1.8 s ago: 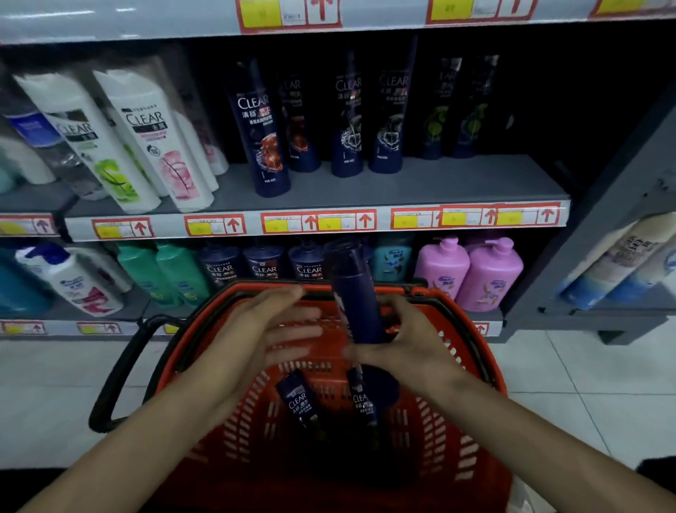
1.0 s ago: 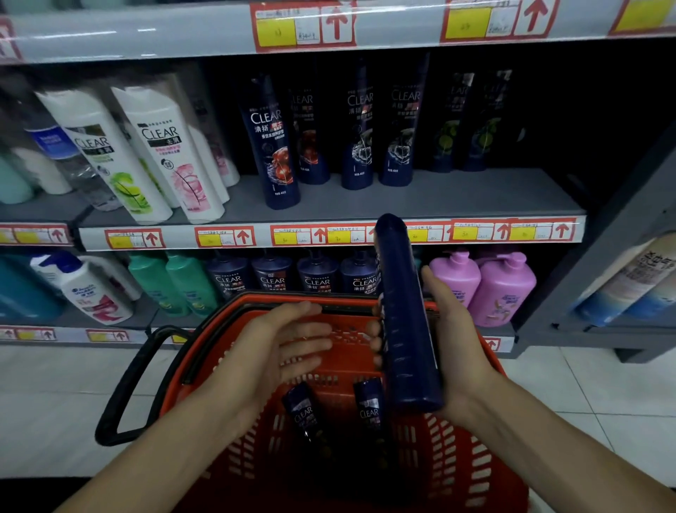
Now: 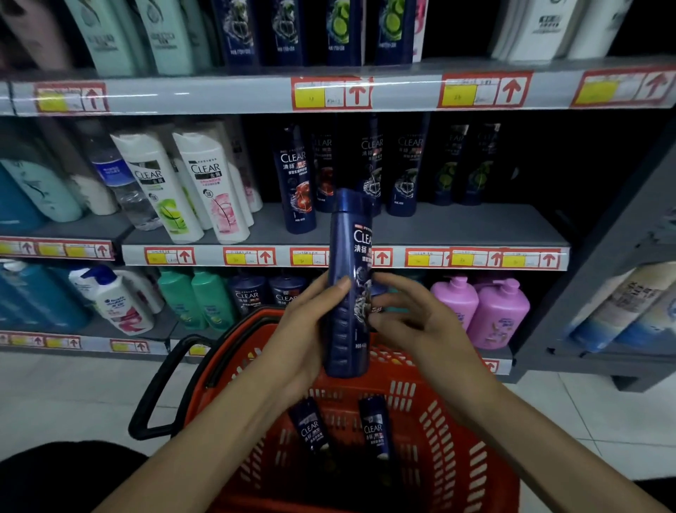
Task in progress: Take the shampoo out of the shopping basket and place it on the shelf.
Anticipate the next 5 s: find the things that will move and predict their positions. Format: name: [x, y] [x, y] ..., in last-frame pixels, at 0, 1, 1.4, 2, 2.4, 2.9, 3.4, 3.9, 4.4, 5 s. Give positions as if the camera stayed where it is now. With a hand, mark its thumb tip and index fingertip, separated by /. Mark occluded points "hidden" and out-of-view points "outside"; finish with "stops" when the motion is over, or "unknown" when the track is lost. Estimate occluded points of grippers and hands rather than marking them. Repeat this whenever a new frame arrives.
navy CLEAR shampoo bottle with silver graphic: [350, 283] [383, 179] [382, 175] [379, 182] stops
navy CLEAR shampoo bottle with lime graphic: [377, 439] [377, 439] [377, 439] [377, 439] [377, 439] [377, 439] [377, 439] [377, 439] [377, 439] [525, 494]
red plastic shopping basket: [343, 428] [343, 428] [343, 428] [343, 428] [343, 428] [343, 428] [391, 433] [490, 449] [522, 458] [528, 469]
left hand: [352, 286]/[361, 271] [381, 203]/[382, 181] [379, 192]/[372, 174] [361, 235]/[347, 198] [350, 305]/[341, 258] [295, 434]/[291, 378] [296, 428]/[295, 386] [381, 419]/[374, 383] [421, 432]/[418, 398] [528, 448]/[488, 419]
right hand: [372, 319]/[373, 279] [366, 225]/[386, 194] [370, 212]/[386, 189] [382, 243]/[405, 199] [386, 343]/[398, 267] [417, 470]/[401, 403] [490, 510]/[467, 442] outside/[572, 487] outside outside

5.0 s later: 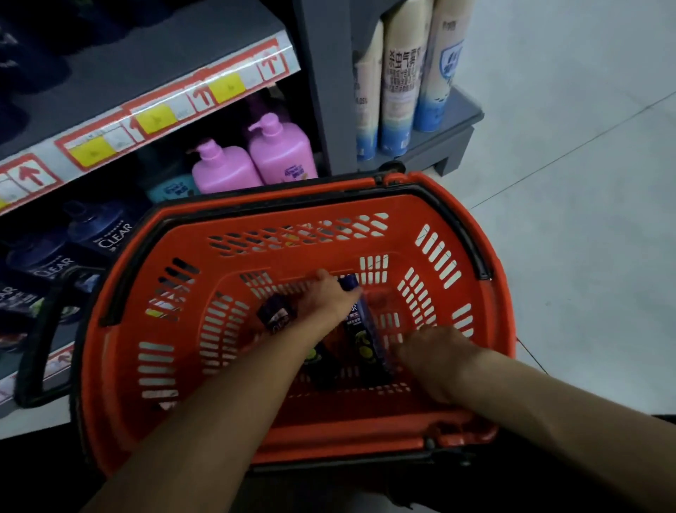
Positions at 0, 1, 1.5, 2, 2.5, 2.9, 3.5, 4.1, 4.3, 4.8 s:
navy CLEAR shampoo bottle with lime graphic: [362, 330] [347, 301] [251, 191] [286, 159] [272, 124] [151, 93] [61, 67] outside outside outside
left hand: [361, 286]/[324, 279] [357, 270]/[302, 268] [214, 177]/[168, 156] [81, 151]/[174, 162] [238, 251]/[223, 195] [94, 183]/[175, 168] [46, 160]/[61, 115] [108, 52]/[80, 11] [129, 11]/outside [147, 16]/outside
right hand: [423, 371]/[403, 348] [390, 344]/[380, 308] [242, 260]/[270, 215] [236, 206]/[263, 162] [219, 165]/[256, 124] [185, 104]/[167, 85] outside/[62, 129] outside outside outside

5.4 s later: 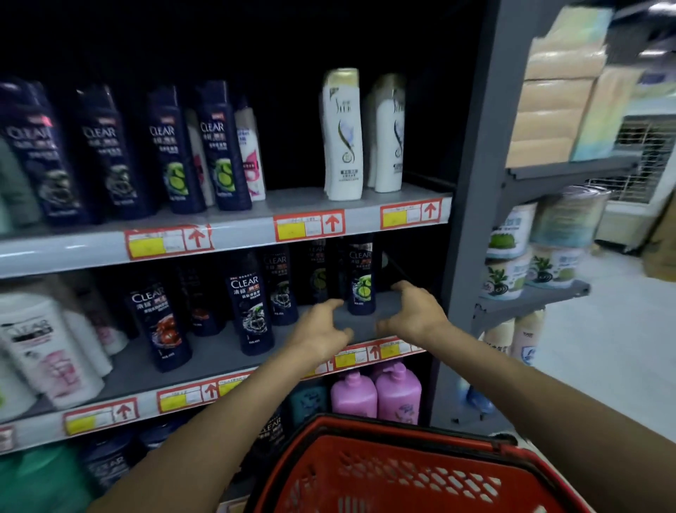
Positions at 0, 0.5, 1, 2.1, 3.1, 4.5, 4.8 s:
navy CLEAR shampoo bottle with lime graphic: outside outside outside outside [366, 496] [430, 440] [415, 403]
left hand: [351, 329]/[341, 296] [392, 435]/[380, 371] outside outside [399, 499]/[377, 471] [391, 424]/[397, 421] [400, 418]/[397, 401]
right hand: [375, 329]/[392, 289] [428, 487]/[432, 385] outside outside outside/[403, 484] [433, 486]/[405, 438] [387, 451]/[411, 398]

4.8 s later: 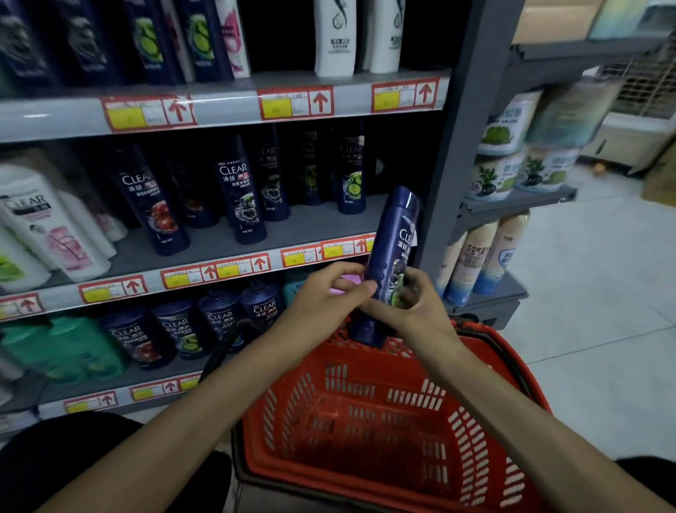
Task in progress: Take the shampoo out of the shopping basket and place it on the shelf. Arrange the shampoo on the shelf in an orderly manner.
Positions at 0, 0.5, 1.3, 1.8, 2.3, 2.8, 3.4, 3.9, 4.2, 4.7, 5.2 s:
navy CLEAR shampoo bottle with lime graphic: [387, 267] [346, 250] [315, 185] [314, 174] [315, 174] [317, 183] stops
red plastic shopping basket: [386, 428] [386, 428] [386, 428] [386, 428] [386, 428] [386, 428] [386, 428] [386, 428] [376, 409] [324, 406] [242, 407]
left hand: [373, 279]/[372, 269] [358, 273]/[349, 254] [317, 209]/[305, 190] [311, 185]/[298, 177] [314, 200]/[302, 193] [314, 222]/[300, 180] [335, 319]/[325, 265] [285, 420]/[295, 376] [263, 435]/[270, 401] [227, 443]/[222, 412] [121, 484]/[117, 454]
right hand: [361, 304]/[387, 270] [342, 295]/[361, 257] [308, 222]/[324, 205] [313, 191]/[326, 183] [317, 206]/[333, 194] [339, 219]/[362, 175] [422, 350]/[432, 273] [449, 462]/[450, 396] [457, 472]/[456, 407] [406, 434]/[404, 396] [316, 415]/[312, 382]

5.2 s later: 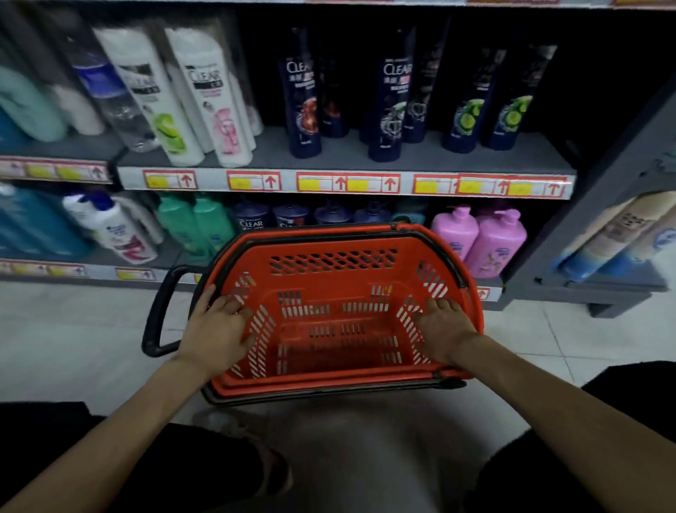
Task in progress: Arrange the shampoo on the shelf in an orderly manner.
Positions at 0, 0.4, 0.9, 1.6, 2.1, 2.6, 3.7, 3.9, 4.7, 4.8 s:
white CLEAR shampoo bottle with green graphic: [151, 97] [151, 97] [151, 97] [151, 97] [110, 92] [41, 122] outside outside [4, 89] [3, 88]
white CLEAR shampoo bottle with green graphic: hidden [186, 93] [186, 93] [186, 93] [186, 93] [175, 85] [17, 88] [17, 88] outside outside
red plastic shopping basket: [338, 315] [333, 316] [183, 235] stops
left hand: [249, 345]/[244, 322] [258, 325]/[249, 296] [223, 291]/[207, 259] [161, 116]/[134, 111] [142, 109]/[110, 99] [78, 131]/[50, 133] outside outside [40, 100]/[9, 97] [39, 98]/[8, 94]
right hand: [415, 340]/[412, 311] [346, 329]/[345, 299] [293, 292]/[298, 264] [209, 179]/[206, 164] [183, 156]/[175, 131] [162, 124]/[200, 109] [45, 130]/[59, 111] [44, 128]/[65, 112] [175, 123]/[212, 111] [184, 128]/[221, 115]

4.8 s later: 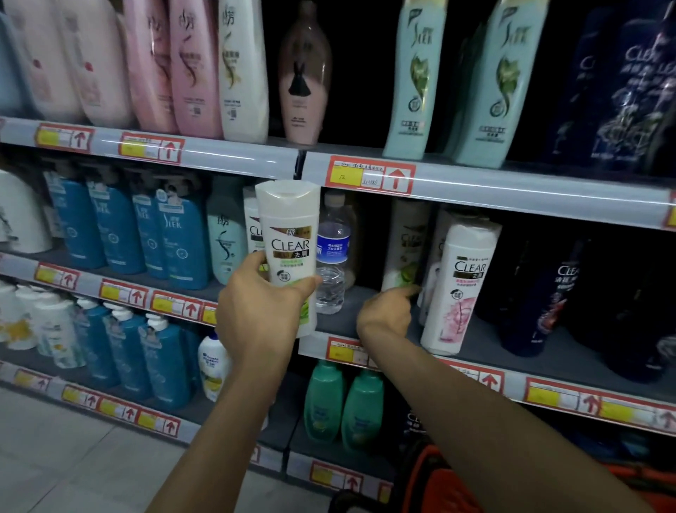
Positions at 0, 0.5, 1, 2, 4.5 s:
white CLEAR shampoo bottle with green graphic: [289, 257] [279, 263] [264, 265] [189, 276] [268, 269]
white CLEAR shampoo bottle with green graphic: [252, 227] hidden hidden [259, 243] [401, 257]
white CLEAR shampoo bottle with green graphic: [406, 249] [404, 247] [403, 248] [384, 253] hidden
left hand: [318, 270]/[286, 261] [310, 274]/[278, 266] [295, 277]/[264, 272] [222, 284]/[192, 280] [302, 283]/[269, 273]
right hand: [383, 297]/[423, 290] [389, 288]/[414, 287] [385, 285]/[416, 288] [245, 274]/[279, 266] [373, 294]/[413, 294]

